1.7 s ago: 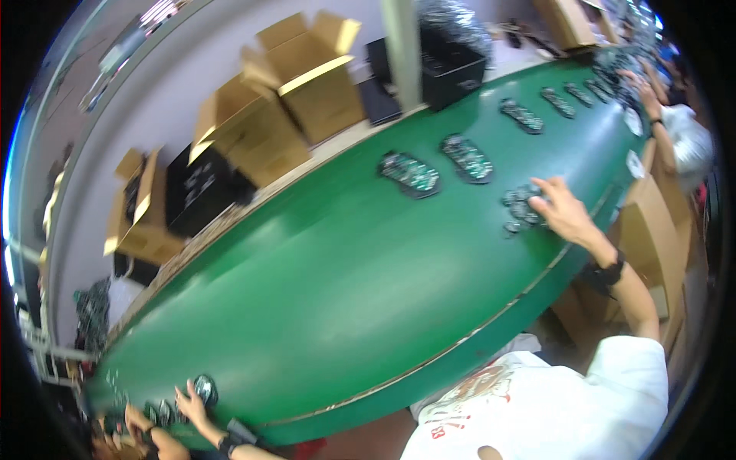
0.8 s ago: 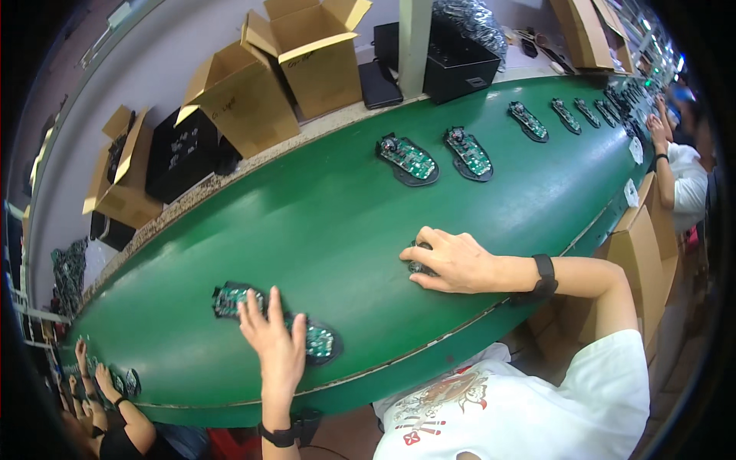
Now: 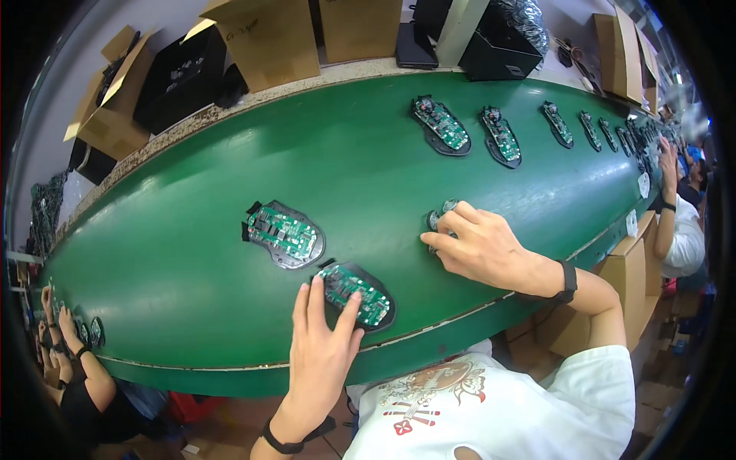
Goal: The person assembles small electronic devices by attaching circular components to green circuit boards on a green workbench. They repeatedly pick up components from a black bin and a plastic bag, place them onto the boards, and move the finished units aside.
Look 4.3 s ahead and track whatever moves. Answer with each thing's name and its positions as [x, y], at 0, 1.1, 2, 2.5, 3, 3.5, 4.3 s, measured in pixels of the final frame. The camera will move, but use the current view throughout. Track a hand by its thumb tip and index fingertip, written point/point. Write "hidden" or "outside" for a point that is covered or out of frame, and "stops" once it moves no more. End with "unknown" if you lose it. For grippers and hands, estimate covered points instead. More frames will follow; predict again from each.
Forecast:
mouse base with green circuit board: [357, 296] [408, 270] [412, 271] [408, 269] [405, 267] [405, 266] [397, 252]
mouse base with green circuit board: [283, 233] [283, 233] [283, 233] [283, 233] [283, 233] [283, 233] [299, 223]
bunch of scroll wheels: [443, 221] [455, 207] stops
round scroll wheel: hidden [394, 246] [397, 245] [397, 240] [390, 252] [392, 250] [379, 240]
left hand: [352, 331]/[355, 295] [391, 302]/[411, 272] [387, 308]/[404, 278] [386, 307]/[407, 272] [372, 321]/[403, 283] [374, 319]/[406, 283] [297, 265]/[301, 214]
right hand: [442, 249]/[432, 240] [406, 269]/[399, 241] [410, 268]/[400, 246] [413, 271]/[397, 237] [433, 292]/[434, 282] [422, 300]/[427, 290] [435, 297]/[417, 270]

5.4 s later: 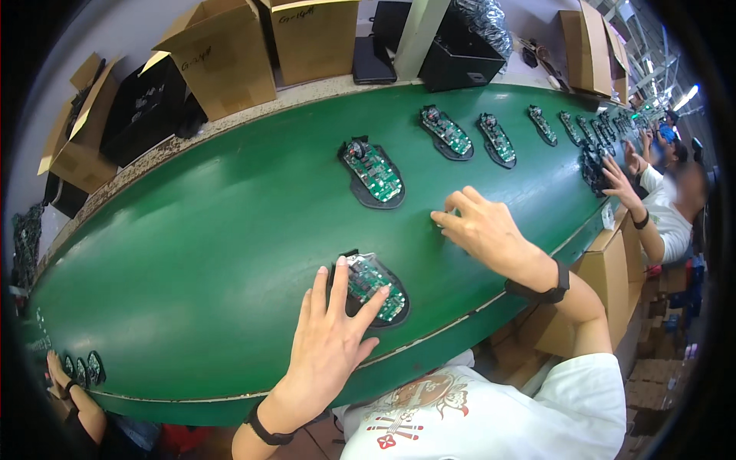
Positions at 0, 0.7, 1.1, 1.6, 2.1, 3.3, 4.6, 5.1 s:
mouse base with green circuit board: [371, 289] [376, 288] [378, 285] [381, 282] [374, 278] [376, 276] [372, 282] [360, 263]
round scroll wheel: [443, 221] [356, 264] [355, 262] [361, 259] [359, 259] [362, 262] [352, 276] [341, 256]
left hand: [365, 339]/[383, 291] [360, 330]/[377, 287] [360, 316]/[379, 284] [362, 311]/[382, 282] [360, 302]/[379, 279] [347, 319]/[379, 287] [343, 319]/[373, 284] [308, 332]/[307, 279]
right hand: [452, 232]/[439, 217] [381, 283]/[363, 264] [388, 277]/[357, 251] [393, 274]/[364, 255] [386, 278]/[365, 249] [402, 305]/[403, 293] [405, 305]/[397, 292] [404, 289]/[380, 268]

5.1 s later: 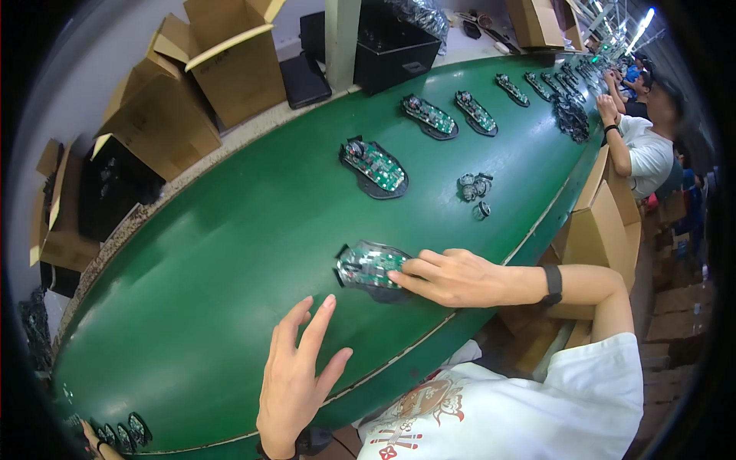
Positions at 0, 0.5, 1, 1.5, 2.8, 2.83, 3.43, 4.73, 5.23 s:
mouse base with green circuit board: [375, 270] [326, 197] stops
mouse base with green circuit board: [139, 429] [139, 429] [139, 429] [153, 419] [345, 336] [345, 336] [347, 314] [359, 312] [352, 314]
mouse base with green circuit board: [124, 437] [124, 437] [124, 437] [135, 442] [193, 338] stops
bunch of scroll wheels: [475, 191] [475, 191] [475, 174] [472, 173] [381, 285] [381, 285] [377, 265] stops
round scroll wheel: [354, 268] [309, 178] stops
round scroll wheel: hidden hidden hidden hidden [362, 263] [362, 262] [355, 286] [334, 295] [329, 296]
left hand: [342, 354]/[328, 301] [282, 334]/[252, 294] [138, 394]/[120, 385] [133, 408]/[122, 414] [351, 310]/[318, 255] [353, 309]/[321, 252] [356, 353]/[351, 310] [342, 350]/[355, 315] [339, 343]/[349, 315]
right hand: [424, 285]/[395, 270] [379, 246]/[359, 208] [485, 180]/[485, 153] [472, 176]/[468, 157] [368, 279]/[356, 256] [369, 277]/[356, 255] [364, 296]/[344, 274] [355, 305]/[326, 288] [352, 309]/[325, 285]

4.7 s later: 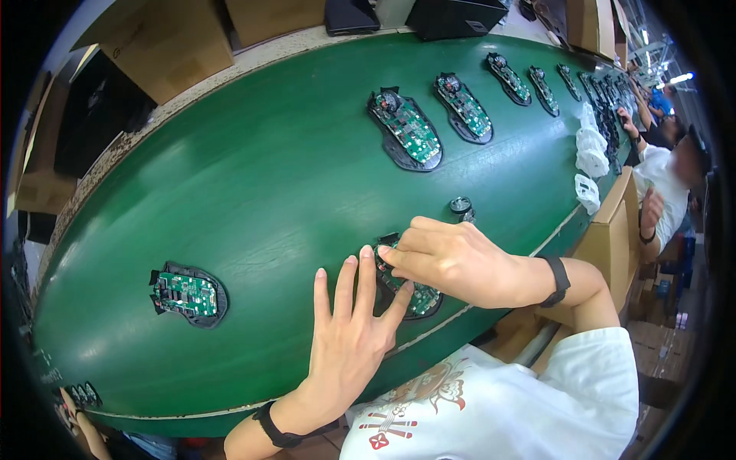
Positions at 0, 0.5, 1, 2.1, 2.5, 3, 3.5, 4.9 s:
mouse base with green circuit board: [409, 282] [401, 283] [385, 289] [373, 267] [294, 182] [301, 177] stops
mouse base with green circuit board: [190, 294] [190, 294] [190, 294] [190, 294] [190, 294] [219, 279] [354, 292] [347, 292]
round scroll wheel: [390, 258] [385, 258] [364, 280] [350, 250] [272, 157] [276, 152] stops
round scroll wheel: hidden hidden hidden [437, 245] [441, 235] [437, 242] [364, 288] [321, 279]
left hand: [378, 324]/[406, 285] [376, 317]/[401, 285] [365, 339]/[391, 298] [355, 303]/[369, 270] [285, 216]/[284, 174] [254, 323]/[222, 275] [350, 345]/[358, 297] [334, 331]/[346, 296]
right hand: [412, 273]/[383, 249] [409, 278]/[385, 245] [429, 306]/[425, 293] [452, 259]/[444, 234] [450, 248]/[435, 231] [448, 250]/[435, 236] [374, 293]/[363, 266] [374, 304]/[339, 280]

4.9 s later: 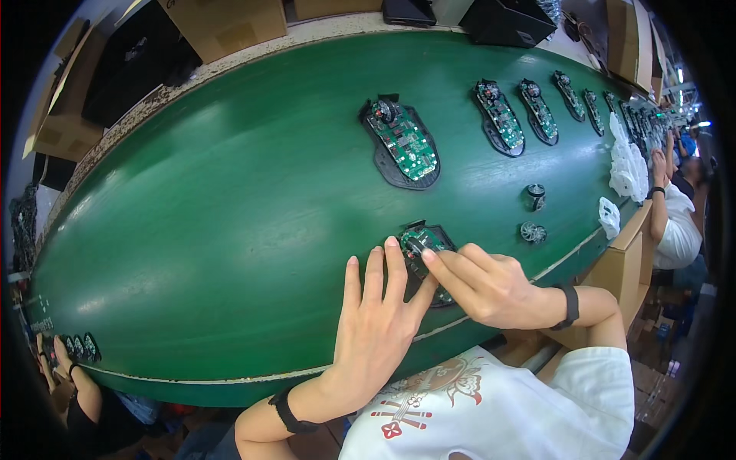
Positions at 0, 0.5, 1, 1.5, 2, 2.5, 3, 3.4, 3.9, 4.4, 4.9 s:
mouse base with green circuit board: [430, 262] [428, 268] [420, 279] [424, 273] [282, 166] [287, 160] stops
bunch of scroll wheels: [534, 215] [534, 215] [534, 215] [534, 215] [534, 215] [524, 240] hidden hidden hidden hidden hidden
round scroll wheel: [415, 245] [407, 255] [399, 268] [403, 263] [268, 137] stops
left hand: [407, 301]/[426, 266] [394, 309]/[423, 274] [379, 328]/[416, 291] [385, 313]/[418, 278] [271, 190]/[277, 156] [379, 323]/[397, 280] [356, 301]/[365, 256] [316, 276]/[316, 238] [318, 271]/[321, 243] [292, 261]/[290, 231] [315, 238]/[313, 202]
right hand: [453, 277]/[431, 248] [471, 257]/[450, 229] [460, 289]/[459, 274] [468, 281]/[467, 264] [548, 184]/[551, 162] [484, 242]/[489, 201] [487, 176]/[504, 164] outside [486, 90]/[490, 68] [523, 6]/[539, 0] outside

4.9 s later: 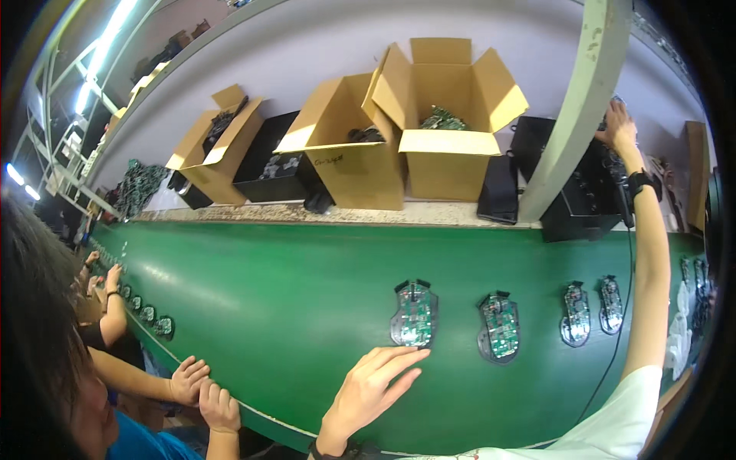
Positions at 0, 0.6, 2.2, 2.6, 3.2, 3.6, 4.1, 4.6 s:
clear plastic bag of components: [609, 132] [623, 167] [645, 173] [680, 278] outside outside outside outside
left hand: [414, 373]/[423, 351] [413, 367]/[422, 347] outside/[359, 455] outside/[377, 443] outside outside outside outside
right hand: [596, 137]/[606, 97] [614, 137]/[637, 122] [675, 168]/[673, 148] unknown

